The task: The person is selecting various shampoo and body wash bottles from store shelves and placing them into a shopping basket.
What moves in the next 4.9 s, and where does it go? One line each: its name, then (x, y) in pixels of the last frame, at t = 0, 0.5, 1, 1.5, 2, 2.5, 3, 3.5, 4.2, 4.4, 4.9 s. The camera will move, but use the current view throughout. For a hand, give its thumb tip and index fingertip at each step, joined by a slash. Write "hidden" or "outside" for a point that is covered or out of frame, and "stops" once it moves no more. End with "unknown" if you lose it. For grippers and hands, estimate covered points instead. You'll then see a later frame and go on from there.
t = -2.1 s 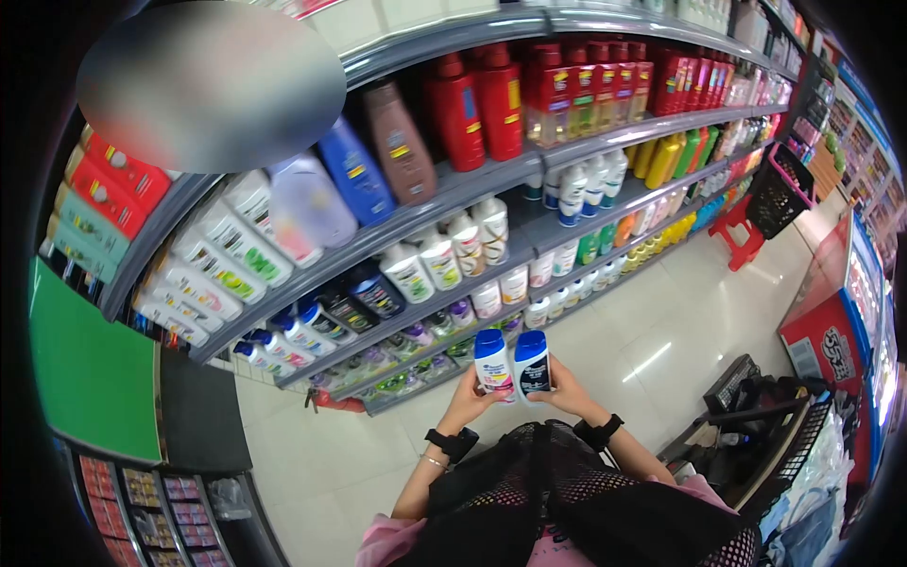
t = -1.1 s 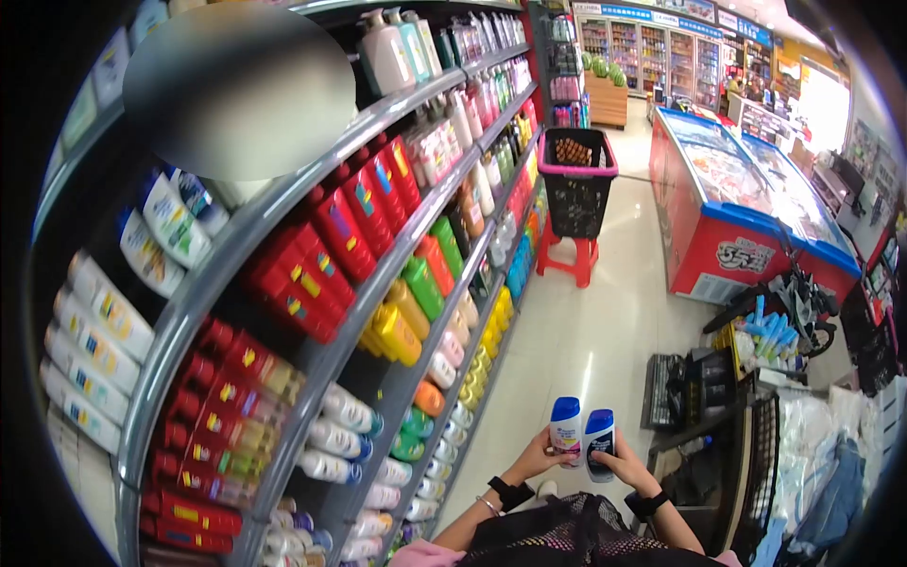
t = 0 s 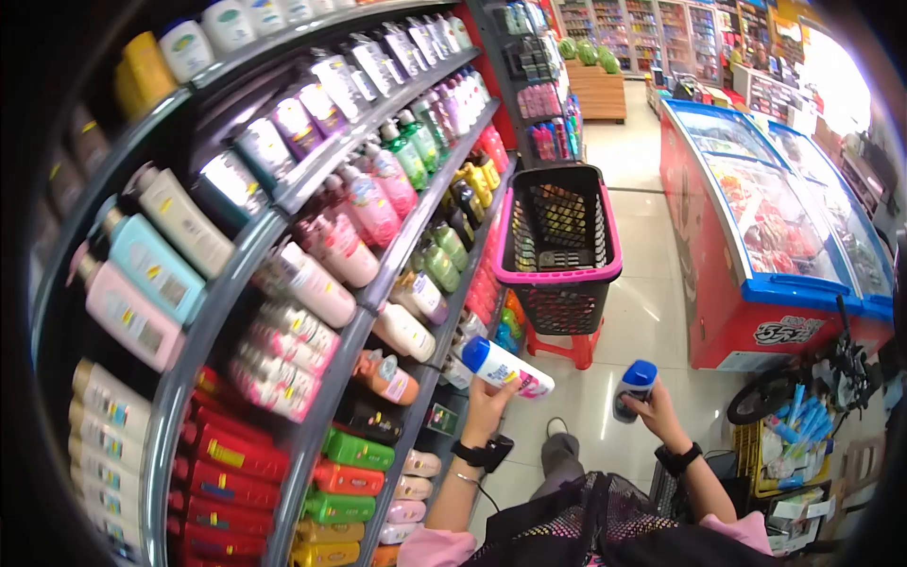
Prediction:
white shampoo bottle with pink label: (507, 369) (482, 240) (468, 273) (493, 290) (499, 264) (506, 218) (539, 271) (537, 295) (536, 285) (536, 285) hidden
dark blue men's shampoo bottle: (633, 391) (564, 217) (539, 268) (543, 300) (543, 297) (544, 297) (544, 297) (544, 297) (544, 297) (544, 297) hidden
left hand: (517, 380)/(508, 365) (496, 260)/(486, 248) (482, 280)/(470, 273) (504, 285)/(489, 282) (509, 265)/(495, 258) (516, 236)/(504, 229) (477, 292)/(474, 292) (493, 315)/(491, 315) (496, 313)/(493, 312) (484, 334)/(481, 334) (466, 505)/(459, 504)
right hand: (623, 398)/(631, 377) (567, 235)/(569, 217) (547, 280)/(542, 272) (546, 309)/(542, 303) (539, 303)/(541, 296) (511, 218)/(504, 212) (545, 279)/(537, 270) (542, 302)/(536, 291) (523, 263)/(525, 263) (501, 214)/(500, 219) (384, 389)/(390, 392)

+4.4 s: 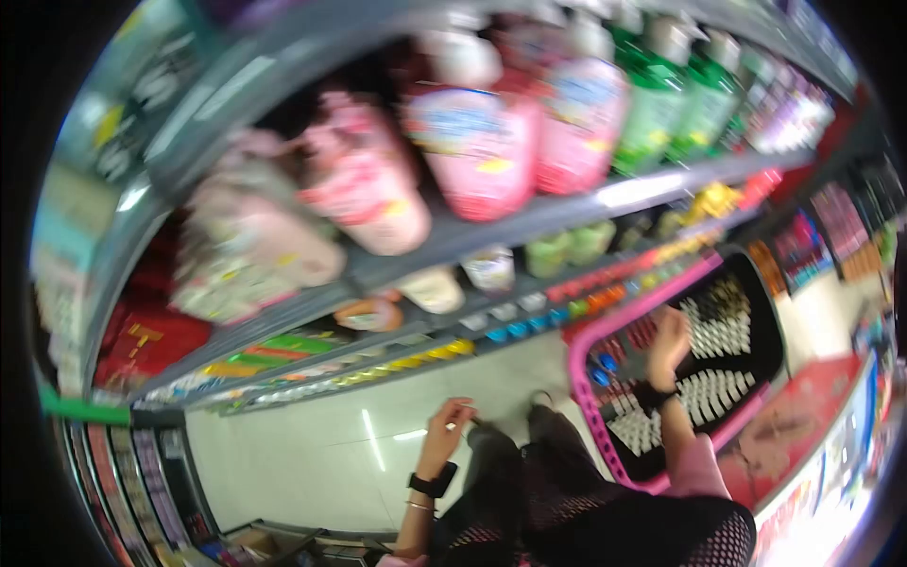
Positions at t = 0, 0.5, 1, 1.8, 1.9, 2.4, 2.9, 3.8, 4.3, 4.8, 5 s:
white shampoo bottle with green label: hidden (65, 338) (65, 338) (65, 338) (65, 338) (65, 338) (65, 335) (59, 385) (86, 428) (118, 429) (140, 445)
white shampoo bottle with ginger label: hidden hidden (66, 338) (66, 338) (66, 338) (66, 338) (65, 338) (63, 350) (84, 417) (125, 427) (146, 433)
left hand: (468, 411)/(469, 402) (310, 481)/(310, 473) (264, 515)/(263, 509) (169, 444)/(169, 440) (154, 437)/(153, 433) (88, 410)/(81, 399) (71, 349)/(66, 329) (62, 355)/(64, 345) (86, 421)/(85, 410) (126, 430)/(128, 417) (147, 438)/(150, 423)
right hand: (668, 313)/(660, 312) (281, 425)/(285, 430) (173, 450)/(175, 447) (93, 397)/(89, 389) (83, 390)/(78, 381) (71, 352)/(66, 327) (75, 349)/(73, 329) (69, 391)/(61, 373) (103, 439)/(91, 413) (131, 444)/(129, 424) (151, 455)/(156, 445)

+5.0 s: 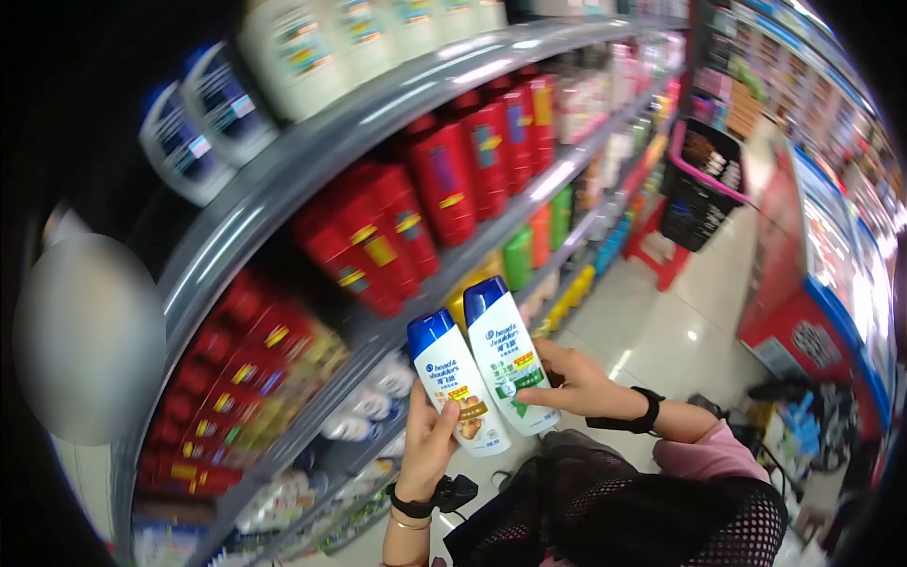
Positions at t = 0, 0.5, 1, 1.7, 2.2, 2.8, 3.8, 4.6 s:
white shampoo bottle with green label: (509, 356) (734, 307) (752, 242) (745, 147) (694, 197) (688, 244) (696, 214) (696, 214)
white shampoo bottle with ginger label: (456, 384) (697, 298) (727, 230) (706, 147) (705, 152) (698, 167) (694, 168) (689, 179)
left hand: (458, 402)/(446, 366) (694, 309)/(691, 289) (728, 239)/(725, 229) (709, 153)/(700, 149) (710, 158)/(697, 154) (703, 171)/(688, 172) (700, 171)/(685, 172) (694, 182)/(680, 184)
right hand: (519, 394)/(516, 364) (718, 328)/(720, 309) (744, 251)/(746, 246) (741, 155)/(740, 153) (686, 200)/(689, 203) (684, 244)/(687, 247) (672, 200)/(673, 205) (672, 202)/(673, 197)

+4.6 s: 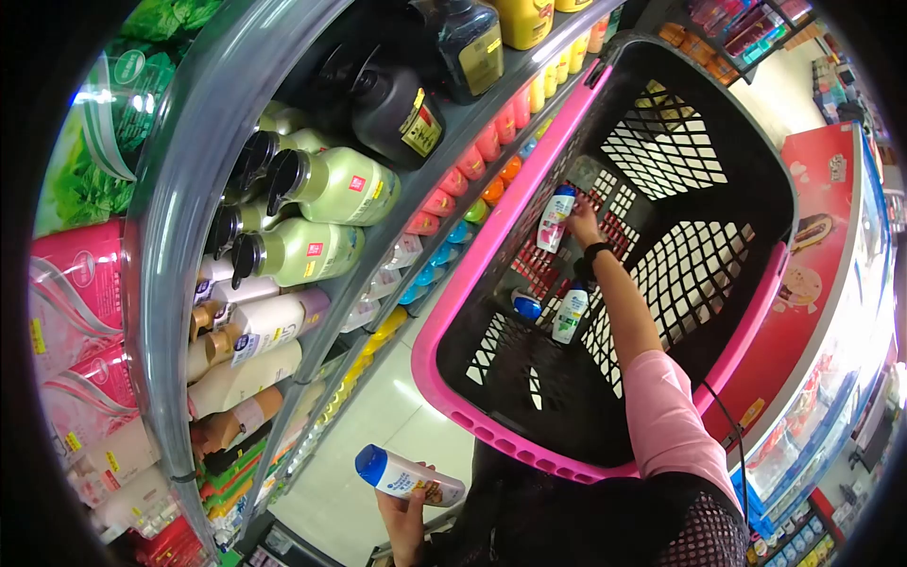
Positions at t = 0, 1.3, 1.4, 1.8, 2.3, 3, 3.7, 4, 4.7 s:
dark blue men's shampoo bottle: (526, 308) (602, 248) (600, 250) (599, 245) (613, 254) (613, 254) (613, 254) (613, 254) hidden
white shampoo bottle with ginger label: (408, 478) (390, 453) (392, 452) (394, 449) (450, 421) (545, 296) (536, 292) (537, 294) hidden
left hand: (419, 488)/(392, 463) (403, 467)/(374, 436) (403, 465)/(376, 434) (404, 462)/(378, 431) (455, 441)/(438, 388) (448, 401)/(447, 359) (360, 461)/(356, 444) (379, 465)/(377, 449) outside
right hand: (561, 218)/(575, 195) (599, 237)/(603, 231) (598, 238)/(602, 231) (606, 244)/(620, 238) (574, 169)/(570, 166) (542, 276)/(541, 266) (529, 279)/(538, 274) (533, 282)/(543, 283) (504, 286)/(483, 268)

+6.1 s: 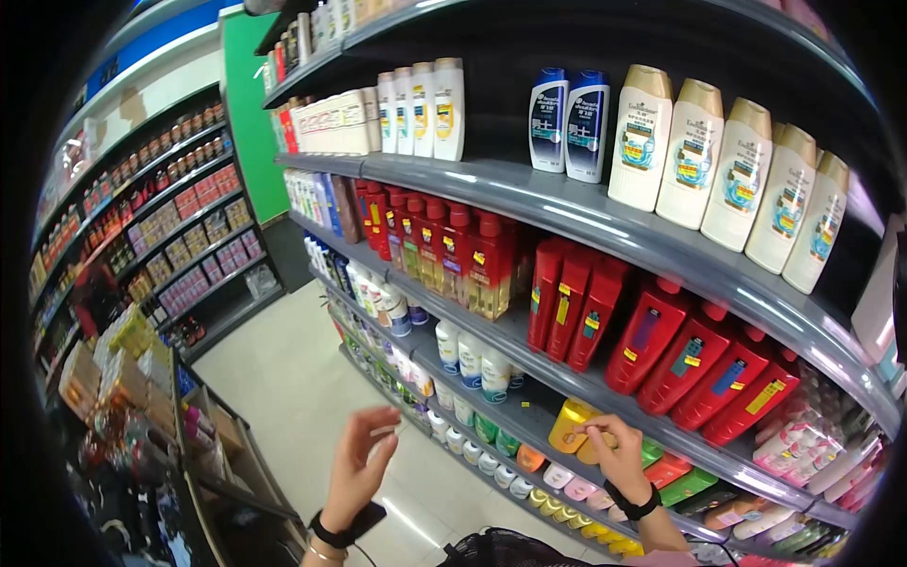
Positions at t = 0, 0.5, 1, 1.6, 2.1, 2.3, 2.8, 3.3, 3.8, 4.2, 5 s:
dark blue men's shampoo bottle: (548, 120) (548, 120) (548, 120) (550, 120) (547, 121) (548, 122) (509, 113) (519, 320) outside outside outside
dark blue men's shampoo bottle: (585, 126) (585, 126) (585, 126) (590, 126) (589, 125) (594, 127) (571, 106) (577, 382) outside hidden hidden
left hand: (395, 440)/(389, 412) (478, 135)/(479, 120) (538, 134)/(531, 117) (552, 128)/(553, 120) (545, 125)/(557, 123) (543, 124)/(558, 124) (502, 117)/(520, 107) (483, 340)/(535, 308) outside outside outside
right hand: (590, 431)/(588, 428) (578, 318)/(585, 292) (552, 152)/(590, 133) (567, 157)/(608, 150) (564, 161)/(601, 155) (567, 158)/(596, 154) (536, 130)/(570, 136) (518, 379)/(582, 357) outside outside unknown

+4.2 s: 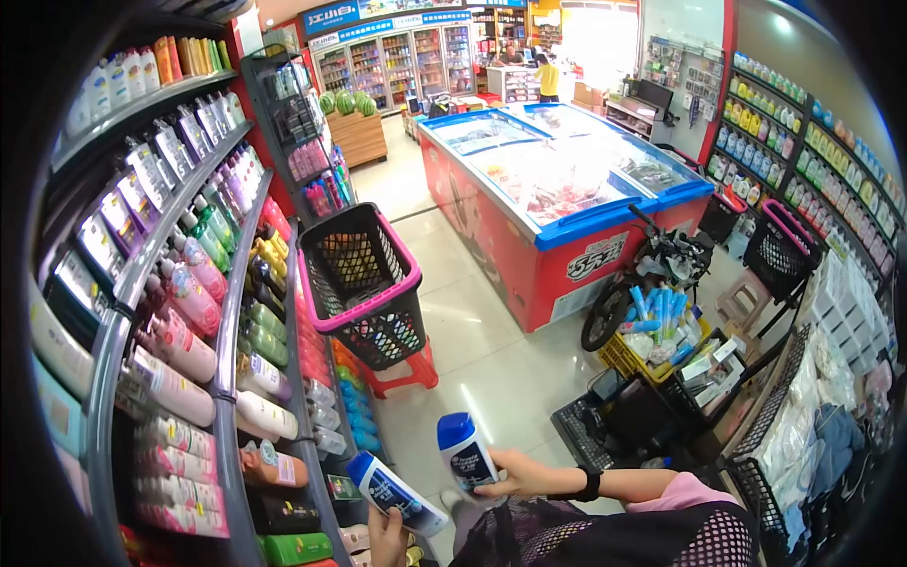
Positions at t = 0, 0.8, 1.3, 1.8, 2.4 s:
dark blue men's shampoo bottle: (395, 495) (303, 336) (304, 300) (314, 328) (329, 320)
dark blue men's shampoo bottle: (468, 458) (360, 239) (368, 306) (381, 316) (372, 316)
left hand: (395, 506)/(388, 484) (303, 342)/(304, 342) (309, 305)/(302, 307) (319, 327)/(313, 336) (332, 319)/(327, 327)
right hand: (477, 492)/(467, 462) (365, 255)/(371, 255) (372, 320)/(378, 320) (384, 325)/(391, 323) (381, 319)/(383, 316)

